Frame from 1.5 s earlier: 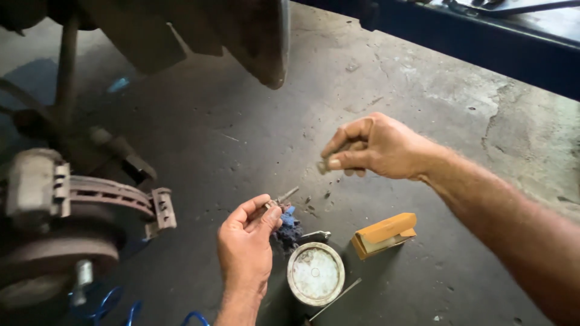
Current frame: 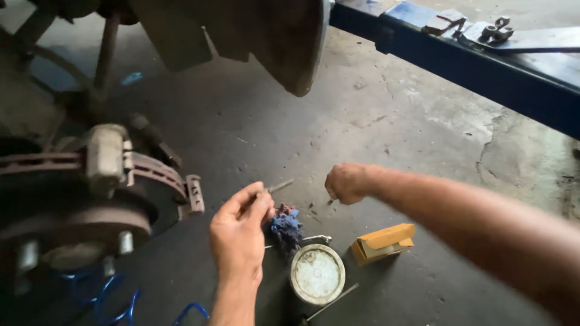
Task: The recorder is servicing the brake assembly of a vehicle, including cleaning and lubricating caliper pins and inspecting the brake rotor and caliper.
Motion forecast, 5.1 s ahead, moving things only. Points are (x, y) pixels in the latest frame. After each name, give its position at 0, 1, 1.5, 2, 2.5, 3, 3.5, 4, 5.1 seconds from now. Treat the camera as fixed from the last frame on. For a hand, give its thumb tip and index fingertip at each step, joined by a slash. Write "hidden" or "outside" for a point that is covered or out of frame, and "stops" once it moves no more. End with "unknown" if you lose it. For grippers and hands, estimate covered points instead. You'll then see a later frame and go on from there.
metal caliper slide pin: (276, 187) (272, 176) hidden hidden hidden hidden hidden (275, 165) hidden
blue-grey cleaning rag: (285, 229) (314, 176) (279, 182) (290, 208) (305, 183) (281, 192) (306, 202) (363, 169) (302, 177)
left hand: (268, 198)/(262, 186) (259, 168)/(252, 156) (271, 177)/(271, 177) (277, 186)/(279, 182) (272, 177)/(270, 170) (269, 176)/(268, 170) (289, 183)/(277, 184) (262, 171)/(257, 162) (286, 209)/(294, 192)
right hand: (341, 203)/(338, 201) (325, 170)/(309, 161) (277, 193)/(281, 179) (293, 195)/(276, 196) (317, 172)/(305, 165) (266, 203)/(275, 180) (304, 185)/(296, 176) (363, 155)/(363, 137) (295, 182)/(287, 177)

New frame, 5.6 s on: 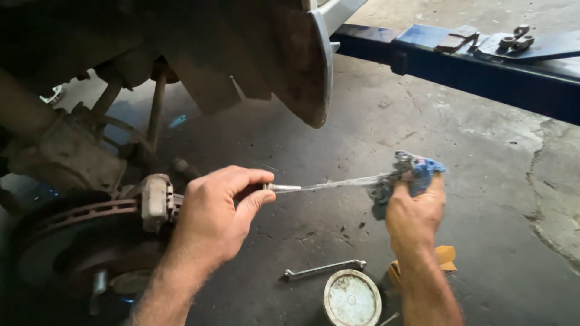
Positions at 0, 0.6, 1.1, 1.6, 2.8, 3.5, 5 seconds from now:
blue-grey cleaning rag: (405, 180) (307, 219) (303, 216) (304, 237) (291, 202) (299, 205) (325, 210)
left hand: (273, 196)/(271, 178) (289, 199)/(295, 189) (288, 186)/(279, 209) (286, 222)/(291, 209) (265, 171)/(256, 195) (289, 179)/(276, 196) (294, 193)/(299, 184)
right hand: (404, 172)/(411, 166) (299, 208)/(300, 196) (297, 225)/(301, 208) (303, 209)/(294, 206) (288, 214)/(289, 198) (296, 218)/(297, 188) (315, 203)/(317, 185)

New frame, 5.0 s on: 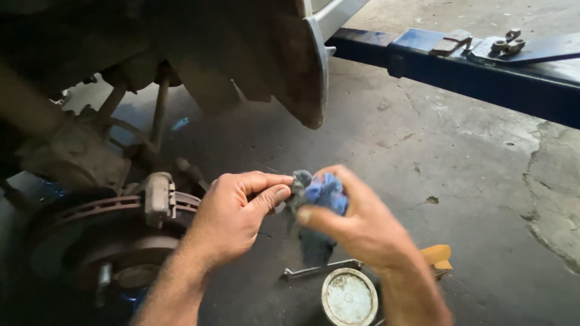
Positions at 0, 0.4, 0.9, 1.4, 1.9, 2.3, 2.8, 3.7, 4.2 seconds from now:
metal caliper slide pin: hidden (310, 219) (306, 212) (307, 211) (308, 211) hidden hidden hidden (336, 252)
blue-grey cleaning rag: (317, 208) (329, 210) (328, 199) (317, 201) (328, 213) (312, 198) (357, 214) (332, 191) (353, 217)
left hand: (287, 193)/(293, 184) (317, 249)/(310, 172) (321, 240)/(309, 169) (294, 223)/(301, 195) (334, 252)/(314, 180) (303, 218)/(304, 193) (348, 260)/(335, 188) (325, 229)/(319, 180) (350, 281)/(335, 188)
right hand: (307, 202)/(310, 184) (316, 201)/(316, 187) (314, 197)/(312, 183) (309, 203)/(322, 190) (332, 190)/(317, 188) (314, 206)/(325, 178) (334, 210)/(332, 181) (319, 208)/(341, 176) (359, 219)/(349, 173)

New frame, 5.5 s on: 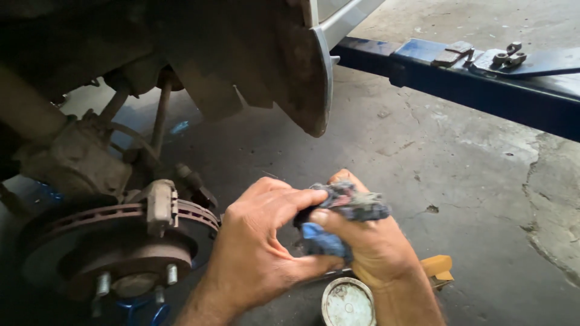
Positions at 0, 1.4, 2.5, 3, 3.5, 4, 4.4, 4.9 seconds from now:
metal caliper slide pin: hidden hidden (293, 201) (300, 211) (308, 222) (315, 238) (320, 249) (309, 240)
blue-grey cleaning rag: (337, 217) (329, 208) (348, 208) (332, 214) (310, 225) (334, 203) (337, 232) (336, 219)
left hand: (340, 261)/(324, 194) (318, 243)/(315, 186) (312, 233)/(290, 163) (320, 257)/(309, 198) (328, 272)/(308, 186) (305, 242)/(309, 187) (337, 275)/(317, 200) (321, 266)/(306, 195)
right hand: (313, 218)/(328, 202) (319, 203)/(331, 184) (361, 192)/(354, 172) (304, 218)/(320, 202) (316, 215)/(307, 208) (306, 214)/(325, 184) (337, 220)/(325, 188) (322, 220)/(329, 190)

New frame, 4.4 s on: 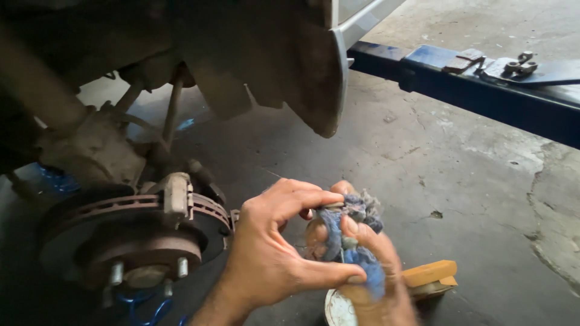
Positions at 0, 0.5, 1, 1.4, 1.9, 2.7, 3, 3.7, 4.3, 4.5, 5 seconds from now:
metal caliper slide pin: (342, 249) (330, 240) (326, 237) (322, 238) (317, 239) (310, 217) hidden hidden (300, 187) (319, 171) (313, 166)
blue-grey cleaning rag: (353, 234) (354, 220) (343, 235) (332, 221) (333, 240) (380, 196) (347, 223) (338, 221) (391, 211) (353, 214) (300, 304)
left hand: (359, 276)/(339, 200) (341, 266)/(328, 195) (338, 277)/(327, 201) (302, 252)/(305, 224) (328, 277)/(324, 212) (324, 245)/(306, 190) (345, 269)/(327, 212) (317, 252)/(319, 197) (281, 181)/(287, 167) (296, 185)/(303, 171) (293, 185)/(296, 174)
right hand: (355, 221)/(342, 189) (339, 220)/(345, 191) (335, 220)/(329, 197) (310, 227)/(320, 212) (325, 226)/(312, 221) (383, 195)/(374, 173) (327, 224)/(327, 198) (320, 226)/(323, 207) (378, 213)/(381, 192) (350, 215)/(355, 192) (300, 266)/(305, 246)

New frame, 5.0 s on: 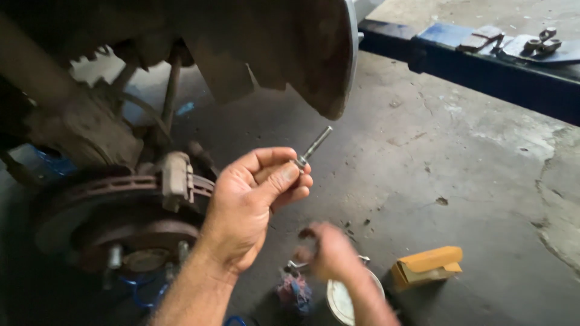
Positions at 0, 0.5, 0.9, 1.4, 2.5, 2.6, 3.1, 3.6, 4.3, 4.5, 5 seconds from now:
metal caliper slide pin: (314, 148) (321, 164) (327, 161) (320, 159) (289, 145) (289, 146) (288, 151) (291, 157) (289, 159) (290, 161) (292, 164)
small rubber pin boot: hidden hidden hidden hidden (342, 166) (341, 164) (364, 172) (329, 181) (337, 182) (334, 185) (332, 186)
orange cardboard box: (428, 267) (428, 267) (428, 267) (430, 252) (438, 266) stops
left hand: (292, 167)/(295, 156) (304, 175)/(309, 166) (319, 163)/(320, 152) (309, 164)/(310, 150) (278, 156)/(276, 143) (277, 156)/(276, 143) (277, 159)/(276, 146) (280, 164)/(280, 153) (281, 164)/(278, 153) (281, 165)/(280, 156) (282, 169)/(281, 158)
right hand: (298, 254)/(304, 234) (356, 234)/(364, 231) (374, 249)/(373, 244) (378, 268)/(382, 265) (351, 174)/(337, 156) (354, 166)/(335, 154) (376, 159)/(358, 172) (331, 175)/(330, 180) (344, 174)/(334, 178) (346, 170)/(324, 179) (337, 181)/(333, 170)

